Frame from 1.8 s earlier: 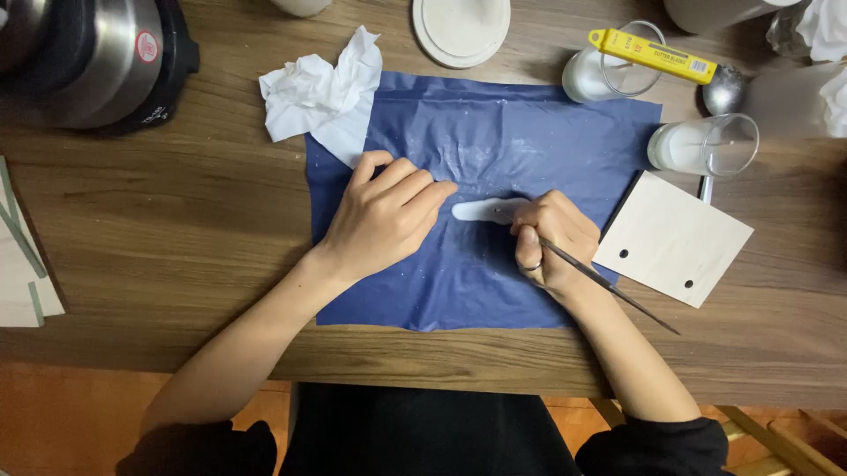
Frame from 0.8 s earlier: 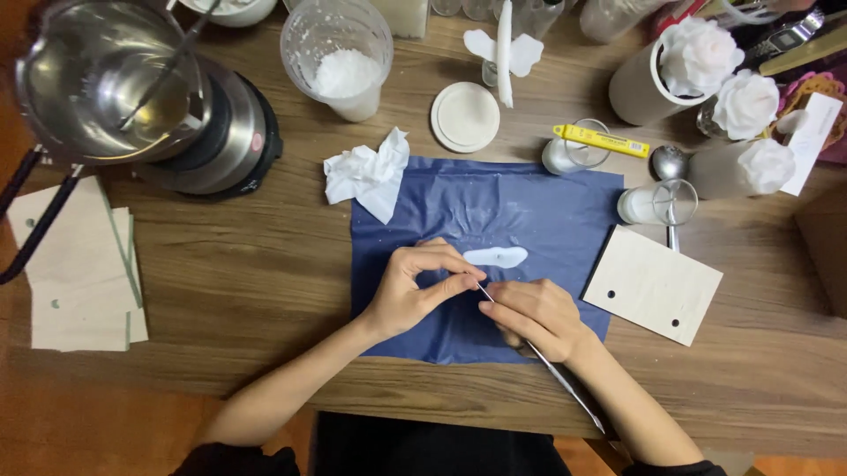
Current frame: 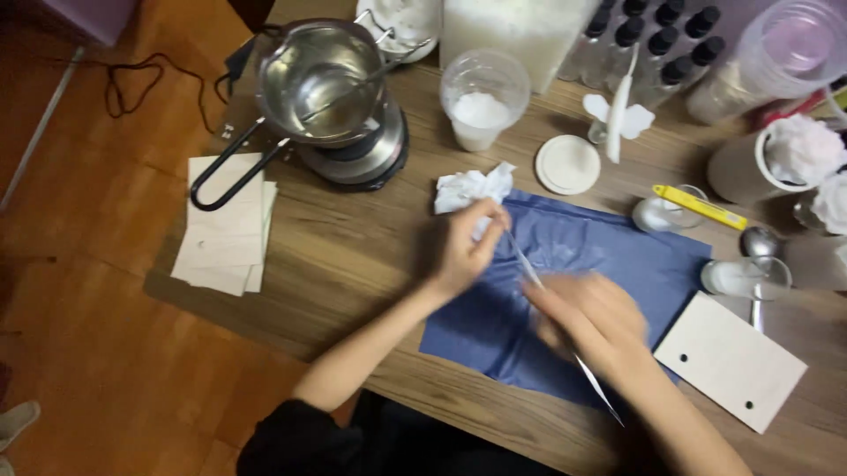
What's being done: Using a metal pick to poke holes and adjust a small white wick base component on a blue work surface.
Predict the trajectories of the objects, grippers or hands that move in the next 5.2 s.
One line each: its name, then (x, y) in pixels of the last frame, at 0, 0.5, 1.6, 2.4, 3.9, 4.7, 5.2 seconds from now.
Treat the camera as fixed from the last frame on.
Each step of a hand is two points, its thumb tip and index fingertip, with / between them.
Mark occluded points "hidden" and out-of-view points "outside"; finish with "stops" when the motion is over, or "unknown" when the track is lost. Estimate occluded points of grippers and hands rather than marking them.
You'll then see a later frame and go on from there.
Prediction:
long metal pick tool: (560, 324) (402, 216) (401, 203) (395, 202) (392, 199) (389, 201) (396, 197)
left hand: (506, 219)/(506, 229) (424, 192)/(426, 196) (423, 186)/(432, 208) (423, 183)/(415, 196) (512, 220)/(488, 238) stops
right hand: (541, 307)/(526, 283) (406, 217)/(407, 196) (470, 221)/(460, 213) (473, 223)/(470, 212) (405, 220)/(388, 192) (479, 196)/(467, 180) (412, 222)/(398, 200)

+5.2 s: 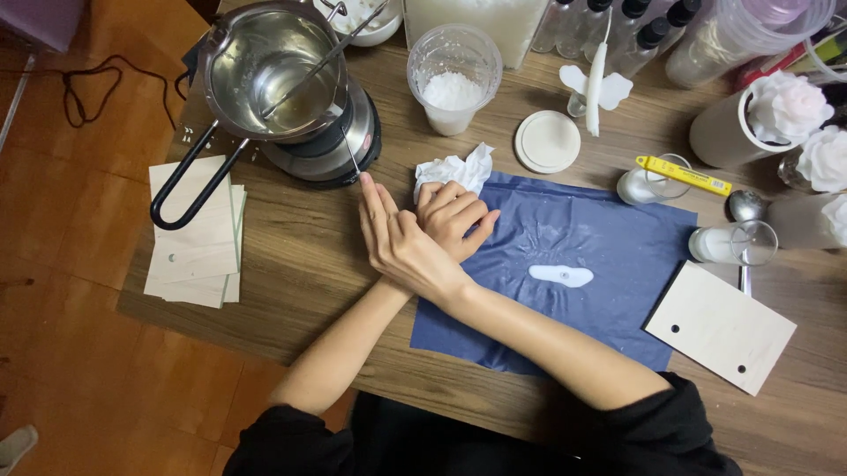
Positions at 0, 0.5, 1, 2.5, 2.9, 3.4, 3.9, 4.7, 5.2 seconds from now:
long metal pick tool: (369, 196) (361, 197) (376, 201) (412, 175) (410, 171) (400, 169) (402, 180) (709, 279) (653, 307)
left hand: (497, 209)/(474, 228) (487, 241)/(485, 218) (361, 263)/(360, 261) (387, 193)/(358, 131) (383, 191)/(354, 130) (379, 188)/(351, 128) (375, 193)/(350, 132) (550, 255)/(566, 259) (534, 237)/(547, 239)
right hand: (388, 221)/(372, 199) (393, 223)/(393, 203) (390, 216)/(366, 186) (417, 179)/(388, 167) (413, 176)/(385, 165) (408, 174)/(372, 161) (407, 190)/(377, 172) (695, 276)/(666, 274) (625, 301)/(606, 289)

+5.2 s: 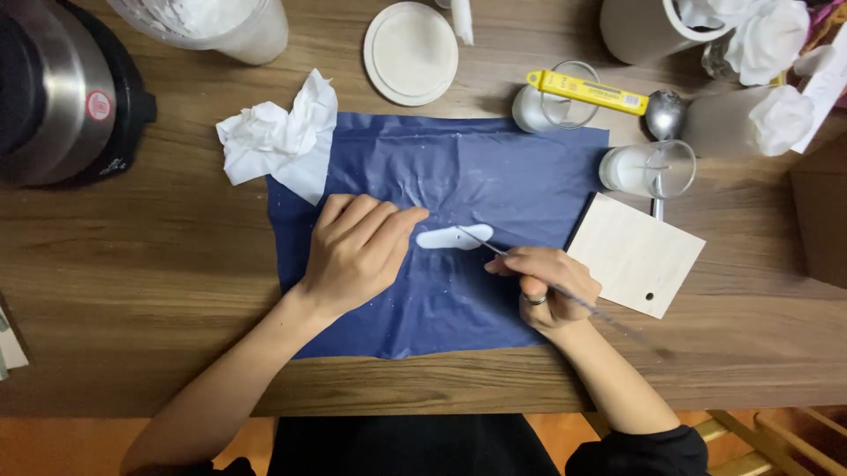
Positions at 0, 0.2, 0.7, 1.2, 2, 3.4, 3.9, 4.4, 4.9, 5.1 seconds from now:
long metal pick tool: (556, 288) (565, 278) (559, 292) (553, 292) (551, 292) (547, 298) (545, 298) (545, 300) (547, 292) (574, 266)
right hand: (523, 288)/(504, 264) (507, 269)/(517, 260) (499, 278)/(490, 265) (496, 274)/(490, 262) (494, 273)/(490, 264) (489, 274)/(487, 264) (484, 272)/(486, 264) (484, 273)/(485, 263) (500, 278)/(491, 265) (540, 259)/(522, 251)

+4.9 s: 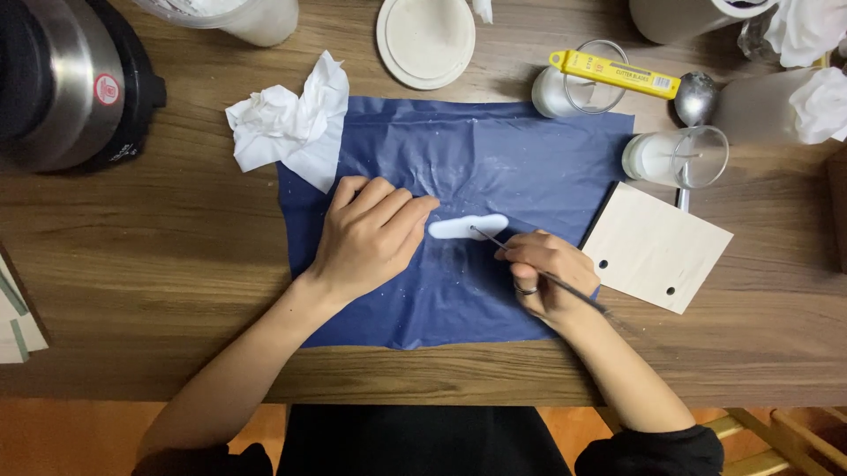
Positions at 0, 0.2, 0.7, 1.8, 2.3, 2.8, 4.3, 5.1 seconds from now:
long metal pick tool: (562, 286) (592, 259) (609, 226) (559, 275) (547, 277) (509, 251) (504, 242) (592, 295)
right hand: (514, 270)/(504, 256) (557, 251)/(537, 243) (542, 235)/(523, 229) (501, 262)/(496, 256) (491, 261)/(490, 254) (479, 254)/(475, 245) (476, 250)/(473, 240) (519, 288)/(519, 263)

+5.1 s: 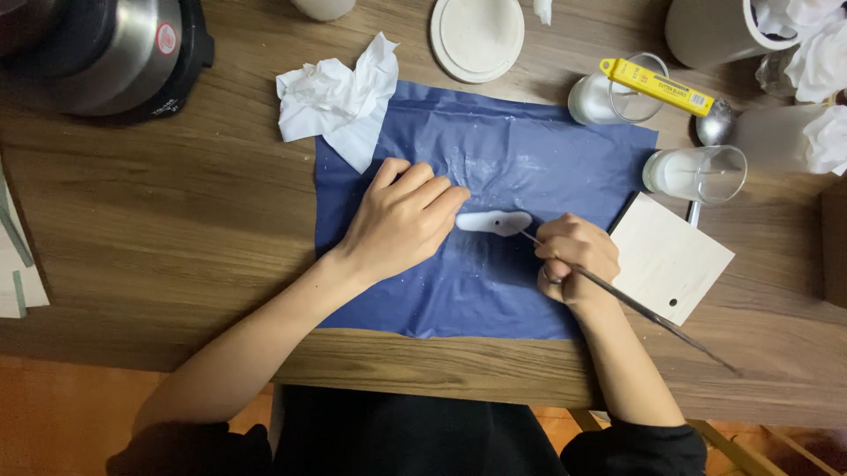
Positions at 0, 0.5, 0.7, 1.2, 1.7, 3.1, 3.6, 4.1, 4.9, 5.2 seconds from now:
long metal pick tool: (615, 294) (556, 309) (557, 306) (553, 299) (556, 298) (589, 281) (624, 264) (567, 310) (556, 313) (555, 314)
right hand: (547, 281)/(542, 260) (521, 274)/(516, 262) (517, 268)/(515, 260) (515, 260)/(516, 254) (517, 266)/(512, 255) (553, 275)/(552, 274) (564, 236)/(555, 235) (523, 264)/(518, 260) stops

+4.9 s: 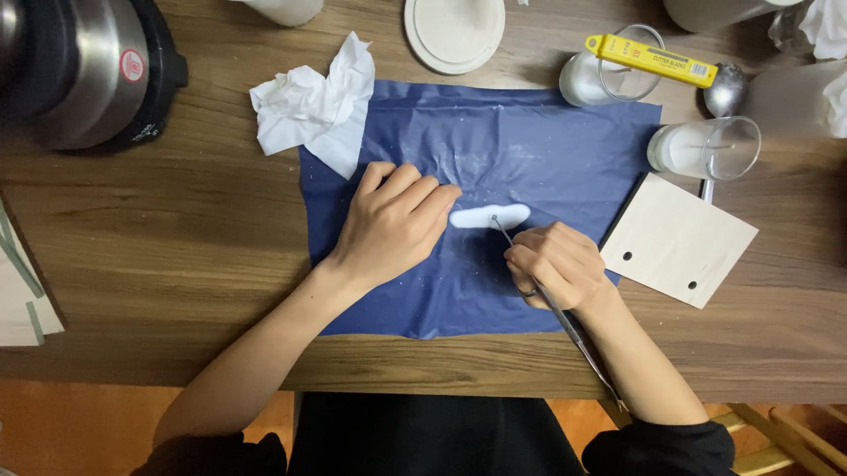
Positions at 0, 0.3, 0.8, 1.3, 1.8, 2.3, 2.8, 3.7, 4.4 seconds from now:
long metal pick tool: (556, 308) (555, 309) (553, 308) (545, 313) (540, 312) (539, 313) (554, 312) (634, 223) (577, 181)
right hand: (514, 257)/(512, 258) (516, 256)/(511, 258) (514, 255)/(511, 258) (514, 259)/(511, 261) (511, 268)/(508, 260) (510, 262)/(506, 260) (514, 257)/(511, 257) (582, 212)/(561, 216) (541, 182)/(517, 205)

